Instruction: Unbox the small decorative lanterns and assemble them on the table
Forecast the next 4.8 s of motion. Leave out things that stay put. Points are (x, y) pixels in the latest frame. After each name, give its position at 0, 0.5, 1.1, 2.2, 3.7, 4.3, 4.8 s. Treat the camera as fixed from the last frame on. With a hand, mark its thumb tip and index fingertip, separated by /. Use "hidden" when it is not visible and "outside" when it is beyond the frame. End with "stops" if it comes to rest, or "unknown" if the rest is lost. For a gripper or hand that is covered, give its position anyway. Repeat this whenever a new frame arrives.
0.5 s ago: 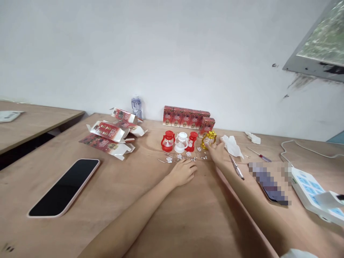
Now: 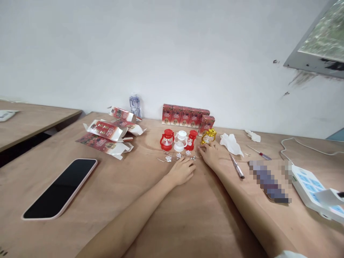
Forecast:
right hand: (200, 147)/(201, 148) (203, 152)/(203, 153) (205, 152)/(205, 153) (209, 154)/(207, 153) (208, 156)/(207, 157) (208, 161)/(211, 157) (207, 161)/(208, 158)

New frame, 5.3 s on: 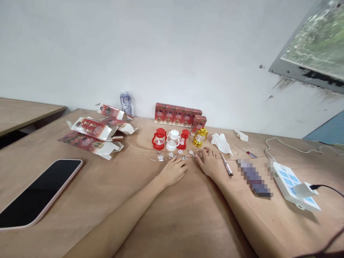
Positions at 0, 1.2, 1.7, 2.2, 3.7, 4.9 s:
gold mini lantern: (200, 138) (195, 145) (198, 144) stops
red lantern box: (199, 124) (199, 124) (199, 124) (198, 125) (157, 169) (145, 158)
left hand: (184, 171)/(184, 171) (185, 172)/(186, 172) (194, 179)/(196, 176) (192, 180)/(195, 177) (149, 164)/(147, 155) (136, 162)/(130, 157)
right hand: (197, 155)/(199, 152) (196, 142)/(195, 143) (191, 156)/(192, 156) (205, 125)/(205, 120) (183, 172)/(177, 174) (219, 146)/(218, 149)

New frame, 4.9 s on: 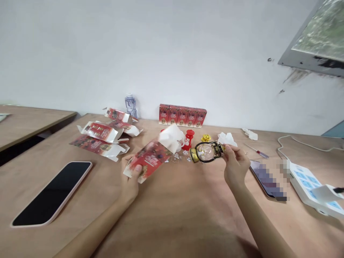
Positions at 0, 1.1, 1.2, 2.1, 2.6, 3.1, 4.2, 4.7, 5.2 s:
red lantern box: (149, 159) (148, 158) (149, 160) (137, 152) (146, 153) (147, 155) (109, 124) (124, 121) (124, 121)
black and brass mini lantern: (206, 152) (204, 171) (204, 171) (204, 171) (204, 171) (204, 171) (204, 171) (202, 168) (174, 172)
left hand: (141, 163)/(136, 158) (154, 168)/(154, 162) (155, 169)/(155, 163) (148, 160)/(145, 157) (146, 160)/(152, 155) (151, 166)/(151, 159) (124, 128)/(132, 135) (168, 173)/(166, 171) (171, 183)/(170, 169)
right hand: (225, 146)/(225, 149) (153, 179)/(168, 169) (153, 181)/(170, 172) (164, 176)/(169, 179) (160, 184)/(156, 173) (160, 183)/(157, 172) (166, 194)/(158, 188) (197, 167)/(202, 156) (183, 165)/(186, 157)

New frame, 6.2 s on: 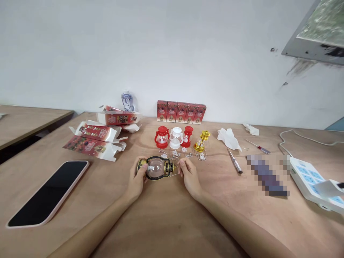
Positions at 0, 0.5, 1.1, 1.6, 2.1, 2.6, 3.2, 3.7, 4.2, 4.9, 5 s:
black and brass mini lantern: (156, 168) (161, 173) (151, 174) (157, 173) (155, 170) (155, 169) (156, 172) (157, 176) (154, 172) stops
thin wire lantern handle: (175, 168) (180, 177) (221, 160) hidden hidden hidden (207, 152) stops
left hand: (148, 163)/(147, 162) (153, 167)/(153, 166) (159, 177)/(144, 164) (161, 181)/(163, 170) (159, 177)/(163, 170) (159, 175)/(162, 169) (160, 178)/(163, 167) (163, 179)/(171, 171) (158, 174)/(163, 163) stops
right hand: (181, 159)/(180, 168) (180, 163)/(177, 172) (222, 156)/(219, 157) (205, 158)/(210, 148) (201, 145)/(204, 138) (200, 155)/(197, 150) (179, 171)/(178, 167) (169, 178)/(166, 180) (211, 147)/(209, 148) (205, 148)/(211, 143) (200, 152)/(204, 147)

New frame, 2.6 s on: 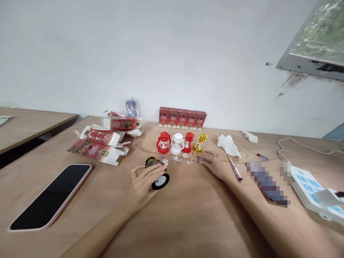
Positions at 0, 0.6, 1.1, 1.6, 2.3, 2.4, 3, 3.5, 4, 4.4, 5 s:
black and brass mini lantern: (157, 174) (158, 177) (159, 181) (156, 177) (156, 177) (156, 177) (158, 180) (160, 184) stops
left hand: (161, 179)/(165, 174) (162, 183)/(166, 172) (165, 184)/(173, 176) (160, 179)/(165, 168) (160, 180)/(166, 168) (160, 180)/(166, 169) (163, 182)/(168, 171) (165, 185)/(167, 172) stops
right hand: (200, 161)/(197, 156) (180, 177)/(180, 173) (171, 184)/(167, 185) (211, 153)/(210, 155) (205, 154)/(211, 149) (201, 158)/(204, 153) (167, 183)/(164, 181) (169, 188)/(165, 184) (171, 189)/(166, 186) (172, 189)/(167, 187) (174, 188)/(169, 187)

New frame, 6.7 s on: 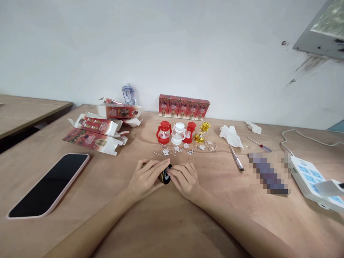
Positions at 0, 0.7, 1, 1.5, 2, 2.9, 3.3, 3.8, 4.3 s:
black and brass mini lantern: (163, 174) (164, 175) (164, 174) (164, 172) (163, 168) (163, 167) (149, 159) stops
left hand: (167, 176)/(171, 162) (167, 175)/(172, 160) (166, 174)/(173, 160) (166, 173)/(172, 160) (164, 170)/(168, 157) (163, 170)/(169, 158) (159, 167)/(172, 159) (154, 165)/(168, 155) (154, 165)/(167, 155)
right hand: (171, 173)/(168, 172) (170, 175)/(167, 172) (172, 173)/(168, 172) (172, 172)/(168, 172) (178, 164)/(175, 163) (180, 183)/(186, 185) (185, 180)/(188, 185) (183, 183)/(188, 188) (180, 188)/(186, 189)

